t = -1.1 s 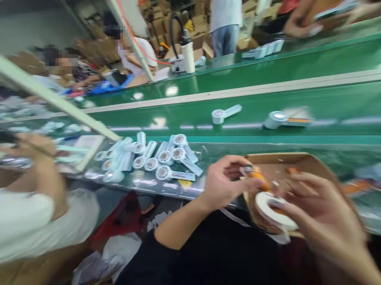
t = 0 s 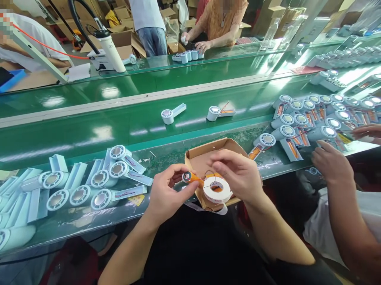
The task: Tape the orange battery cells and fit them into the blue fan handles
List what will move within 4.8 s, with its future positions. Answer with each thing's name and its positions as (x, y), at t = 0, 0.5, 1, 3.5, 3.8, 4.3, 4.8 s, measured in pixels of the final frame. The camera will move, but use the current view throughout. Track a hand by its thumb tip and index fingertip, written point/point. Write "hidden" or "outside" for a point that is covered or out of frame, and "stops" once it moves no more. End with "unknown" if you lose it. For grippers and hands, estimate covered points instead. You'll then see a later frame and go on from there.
white tape roll: (217, 189) (217, 189) (217, 189) (201, 166) (179, 159) (181, 169) (187, 173)
orange battery cell: (193, 179) (228, 128) (201, 111) (212, 109) stops
light blue fan housing: (173, 113) (183, 122) (187, 126) (208, 115) stops
left hand: (200, 181)/(192, 173) (192, 117)/(187, 111) (182, 127)/(183, 128) (204, 186)/(206, 177) (177, 178)/(191, 167) (177, 182)/(186, 173) (174, 183)/(189, 181)
right hand: (207, 171)/(204, 162) (222, 139)/(224, 117) (201, 122)/(199, 110) (261, 207)/(230, 178) (209, 250)/(225, 255) (208, 159)/(203, 160) (208, 173)/(199, 158)

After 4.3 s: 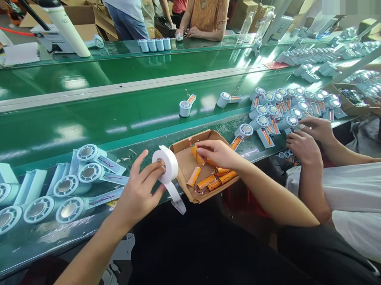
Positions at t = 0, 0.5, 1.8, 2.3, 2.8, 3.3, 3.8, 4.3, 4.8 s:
white tape roll: (165, 165) (171, 169) (197, 170) stops
orange battery cell: (198, 155) (193, 159) hidden (205, 104) (160, 101) (157, 97) (166, 94) (195, 89) (212, 89)
light blue fan housing: (95, 156) (95, 156) (108, 159) (159, 120) (165, 122) (162, 117) (167, 112) (179, 101) (179, 101)
left hand: (161, 179)/(170, 169) (158, 180)/(174, 176) (109, 160)/(110, 159) (161, 124)/(153, 121) (164, 125)/(162, 128) (166, 122)/(168, 119) (176, 117)/(172, 123) (184, 117)/(186, 126) (190, 131)/(197, 130)
right hand: (192, 153)/(188, 154) (193, 167)/(182, 152) unknown

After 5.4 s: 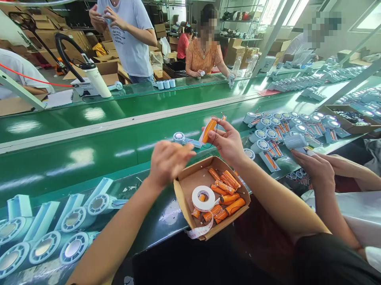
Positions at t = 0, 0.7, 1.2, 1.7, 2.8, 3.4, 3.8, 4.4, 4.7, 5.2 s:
white tape roll: (203, 198) (203, 198) (203, 198) (203, 198) (205, 191) (158, 191) (168, 201) (182, 203) (198, 213) (211, 213)
orange battery cell: (209, 131) (199, 134) (201, 136) (204, 139) (202, 127) stops
orange battery cell: hidden hidden hidden hidden hidden hidden (204, 183) (197, 197) (217, 187) (250, 187)
light blue fan housing: (185, 140) (195, 140) (196, 140) (198, 140) (200, 134) stops
light blue fan housing: (104, 203) (104, 203) (104, 203) (104, 203) (104, 203) (104, 203) (104, 203) (104, 203) (104, 203) (120, 209)
left hand: (190, 151)/(192, 145) (192, 142)/(193, 143) (193, 136)/(195, 137) (196, 132)/(198, 135) (202, 206)/(203, 200) (160, 205)/(169, 203) (161, 212)/(171, 210) (169, 211)/(182, 208) (205, 221)/(202, 211) (131, 205)/(136, 197)
right hand: (207, 133)/(208, 121) (203, 137)/(195, 132) (205, 139)/(197, 135) (207, 140)/(200, 138) (228, 172)/(228, 181) (200, 256)/(200, 251) (200, 189)/(196, 191) (198, 210)/(199, 200) (220, 176)/(225, 174) (241, 190)/(261, 176)

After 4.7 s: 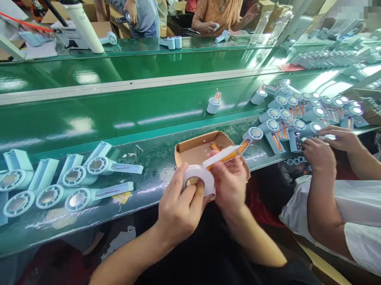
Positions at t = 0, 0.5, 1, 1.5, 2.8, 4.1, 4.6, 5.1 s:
white tape roll: (198, 182) (210, 183) (210, 183) (210, 183) (210, 183) (164, 166) (173, 185) (175, 181)
orange battery cell: (223, 158) (257, 162) (199, 129) (169, 113) (178, 114) (193, 109) stops
orange battery cell: hidden hidden hidden hidden hidden (222, 152) (216, 151) (210, 164)
light blue fan housing: (108, 166) (119, 171) (160, 124) (163, 116) (174, 112) (184, 112) stops
left hand: (205, 189)/(203, 180) (131, 170)/(136, 163) (149, 126)/(156, 130) (163, 114)/(165, 116) (173, 107)/(173, 109) (166, 180)/(170, 180) (183, 195)/(185, 194) (179, 192)/(184, 192)
right hand: (227, 149)/(232, 147) (246, 164)/(271, 152) unknown

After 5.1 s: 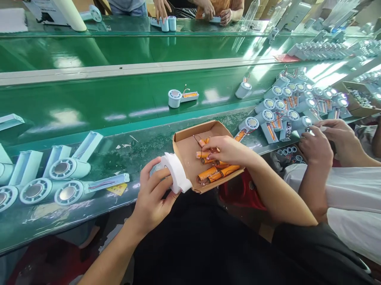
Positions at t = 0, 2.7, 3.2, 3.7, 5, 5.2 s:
white tape roll: (171, 172) (171, 166) (186, 153) stops
orange battery cell: (205, 154) (209, 154) (210, 122) (211, 97) (169, 107) hidden
light blue fan housing: (71, 162) (71, 162) (76, 154) (151, 102) (161, 107) (181, 97)
left hand: (176, 183)/(181, 182) (187, 174)/(184, 164) (115, 153)/(106, 150) (140, 109)/(146, 114) (158, 93)/(155, 102) (181, 121)/(184, 118)
right hand: (207, 157)/(201, 153) (202, 153)/(207, 136) unknown

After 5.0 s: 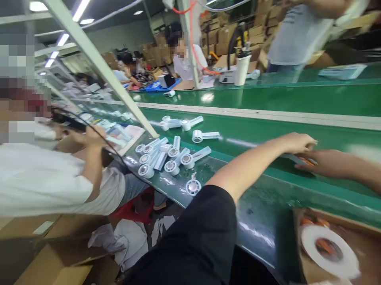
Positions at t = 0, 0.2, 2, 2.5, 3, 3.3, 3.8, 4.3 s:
white tape roll: (329, 253) (329, 253) (268, 263) (269, 271) (273, 245) (277, 256) (288, 244) (289, 248)
orange battery cell: (306, 162) hidden hidden outside stops
orange battery cell: hidden hidden hidden outside (324, 270) outside outside outside
light blue fan housing: (299, 159) outside stops
left hand: (301, 143)/(291, 151) (337, 196)/(344, 194) outside/(268, 270) (251, 277)/outside (259, 253)/(280, 278) (279, 264)/(289, 260) (295, 260)/(284, 235) (283, 262)/(302, 267)
right hand: (286, 144)/(296, 149) outside/(369, 213) unknown

